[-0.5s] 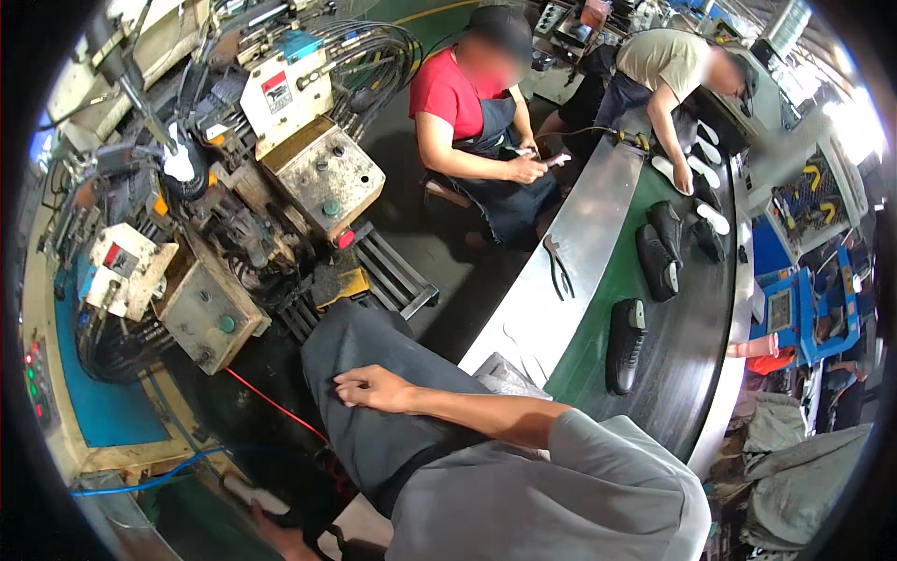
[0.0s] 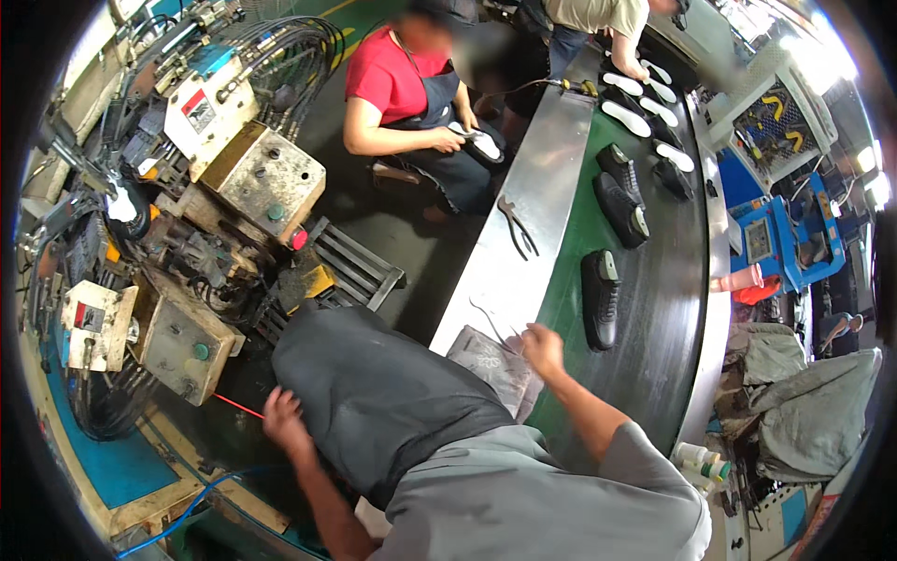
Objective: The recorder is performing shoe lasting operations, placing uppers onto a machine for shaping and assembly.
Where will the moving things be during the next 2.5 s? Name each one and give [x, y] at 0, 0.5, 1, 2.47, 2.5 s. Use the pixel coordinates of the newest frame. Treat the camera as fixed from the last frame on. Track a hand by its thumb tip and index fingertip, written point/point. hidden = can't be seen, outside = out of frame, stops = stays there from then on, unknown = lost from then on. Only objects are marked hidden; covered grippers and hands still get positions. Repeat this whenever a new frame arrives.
black shoe on last with white insole: [600, 299] [602, 298] [540, 278] [339, 404] [341, 403]
left hand: [285, 399]/[281, 388] [323, 358]/[324, 349] [444, 314]/[429, 282] [307, 347]/[304, 335] [306, 346]/[304, 335]
right hand: [523, 335]/[527, 327] [589, 305]/[614, 298] [562, 276]/[532, 277] [326, 333]/[326, 320] [326, 332]/[326, 319]

